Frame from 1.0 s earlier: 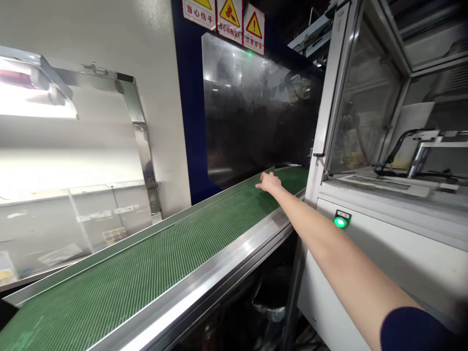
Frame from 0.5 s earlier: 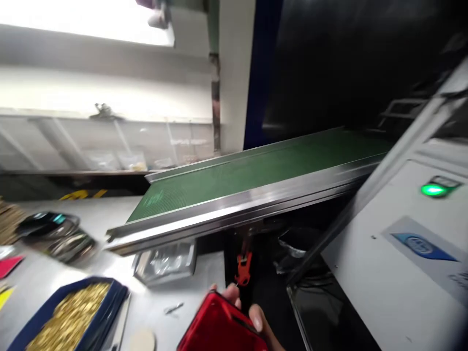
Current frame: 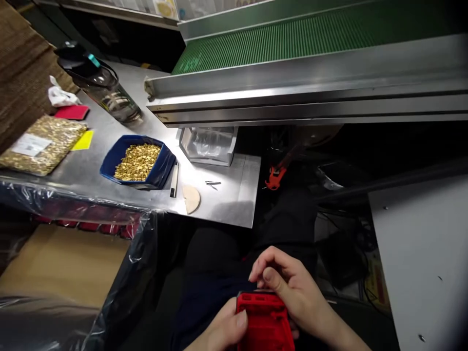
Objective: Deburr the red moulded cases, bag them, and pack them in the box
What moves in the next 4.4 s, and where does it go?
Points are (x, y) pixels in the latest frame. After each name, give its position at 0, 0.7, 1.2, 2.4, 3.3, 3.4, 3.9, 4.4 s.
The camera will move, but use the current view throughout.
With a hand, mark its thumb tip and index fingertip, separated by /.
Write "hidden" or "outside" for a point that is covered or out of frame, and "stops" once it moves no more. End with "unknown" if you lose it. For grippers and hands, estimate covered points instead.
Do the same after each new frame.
red and black moulded case: (263, 324) (266, 328) (263, 323) (240, 321) (239, 304) (242, 302) (249, 309) (251, 320)
metal nail clippers: (213, 184) (213, 184) (213, 184) (213, 184) (240, 286) (242, 286) (246, 287) (242, 283)
right hand: (266, 273)/(259, 278) (276, 272)/(266, 293) (289, 266)/(279, 268) (221, 194)/(220, 189) (253, 300)/(247, 295) (253, 298)/(248, 293) (259, 299)/(249, 296) (258, 296)/(246, 283)

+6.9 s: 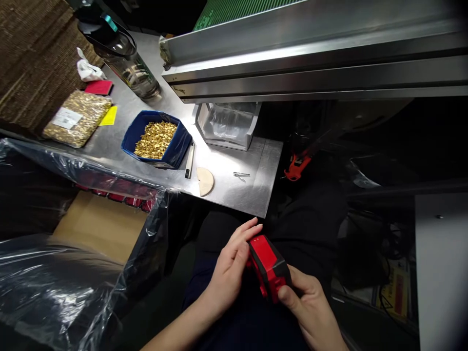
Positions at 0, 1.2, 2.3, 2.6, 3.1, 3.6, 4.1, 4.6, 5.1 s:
red and black moulded case: (268, 266) (263, 281) (255, 249) (259, 249) (272, 251) (244, 244) (209, 268) (216, 267) (232, 294)
beige half-round sponge pad: (205, 180) (205, 180) (205, 180) (205, 180) (205, 180) (205, 180) (201, 181) (246, 219) (238, 307)
left hand: (249, 243)/(262, 228) (256, 255)/(271, 251) (252, 241)/(257, 223) (268, 274)/(263, 229) (265, 277)/(250, 225) (214, 221)/(230, 214) (200, 257)/(202, 242) (206, 241)/(219, 234) (227, 254)/(242, 260)
right hand: (275, 289)/(262, 279) (261, 315)/(261, 302) (261, 251)/(262, 271) (268, 243)/(272, 265) (284, 241)/(283, 248) (259, 237)/(254, 243) (200, 188)/(209, 178) (238, 225)/(238, 214) (257, 321)/(246, 319)

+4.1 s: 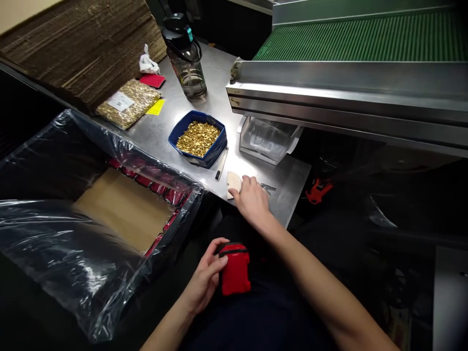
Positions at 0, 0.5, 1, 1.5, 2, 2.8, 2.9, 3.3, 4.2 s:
red and black moulded case: (235, 269) (242, 270) (258, 300) (260, 301) (257, 304) (255, 301) (257, 300) (254, 297) (243, 283)
beige half-round sponge pad: (233, 183) (277, 229) (262, 315) (258, 306) (272, 318) (272, 301) (265, 312) (271, 292) (264, 242)
left hand: (229, 256)/(227, 242) (237, 242)/(243, 238) (256, 259)/(266, 269) (256, 259)/(267, 270) (254, 262)/(263, 268) (254, 261)/(262, 271) (255, 261)/(261, 272) (252, 259)/(260, 271) (237, 248)/(246, 248)
right hand: (234, 190)/(242, 182) (272, 234)/(271, 224) (282, 333)/(271, 329) (276, 325)/(267, 317) (279, 328)/(270, 327) (279, 317)/(276, 321) (279, 321)/(275, 325) (279, 312)/(276, 316) (261, 244)/(264, 246)

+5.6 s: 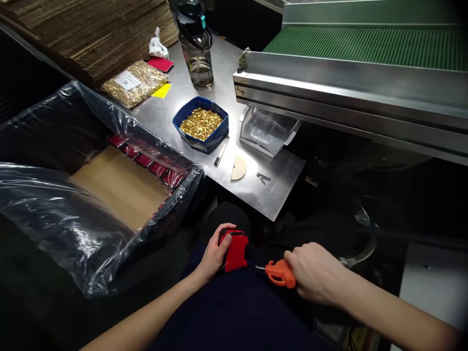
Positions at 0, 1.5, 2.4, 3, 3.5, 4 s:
red and black moulded case: (235, 250) (250, 209) (263, 189) stops
orange air blow gun: (280, 274) (313, 197) (308, 187) (312, 184) stops
small clear plastic bag: hidden hidden hidden (266, 128) (286, 153) (268, 179)
left hand: (233, 233)/(235, 228) (252, 196)/(250, 190) (255, 177)/(255, 179) (273, 123)/(268, 123) (288, 148)/(275, 163) (265, 169)/(245, 175)
right hand: (299, 273)/(294, 268) (313, 197)/(306, 188) (320, 191)/(317, 182) (324, 201)/(321, 199) (276, 164)/(279, 162) (279, 189)/(283, 197)

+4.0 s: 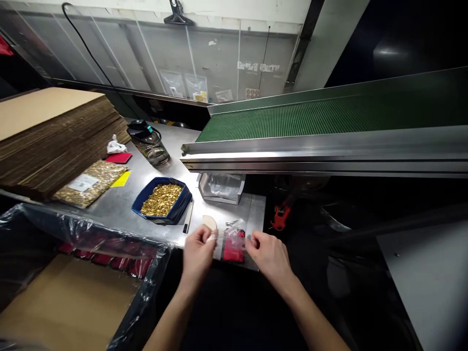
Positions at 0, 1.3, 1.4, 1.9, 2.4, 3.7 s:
red and black moulded case: (234, 247) (245, 288) (245, 289) (257, 279) (254, 285) (258, 332)
small clear plastic bag: (233, 239) (230, 273) (233, 278) (249, 270) (252, 279) (255, 314)
left hand: (225, 232)/(209, 245) (219, 268)/(208, 291) (225, 269)/(217, 289) (236, 282)/(238, 283) (253, 296)/(257, 304) (254, 322)/(261, 294)
right hand: (247, 243)/(253, 251) (251, 305)/(248, 300) (254, 311)/(251, 311) (261, 286)/(259, 289) (264, 301)/(260, 301) (254, 287)/(253, 288)

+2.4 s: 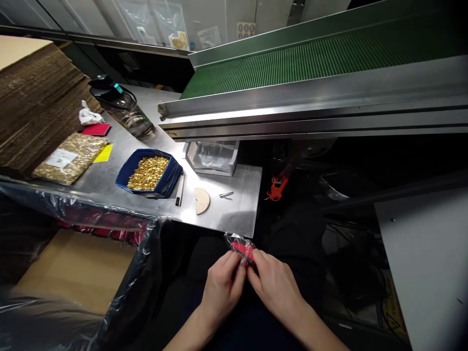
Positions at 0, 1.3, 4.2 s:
red and black moulded case: (244, 253) (242, 298) (104, 276)
small clear plastic bag: (241, 248) (238, 284) (104, 276)
left hand: (243, 263)/(246, 268) (239, 288)/(249, 261) (143, 169)/(140, 169)
right hand: (254, 265)/(250, 265) (240, 257)/(240, 257) unknown

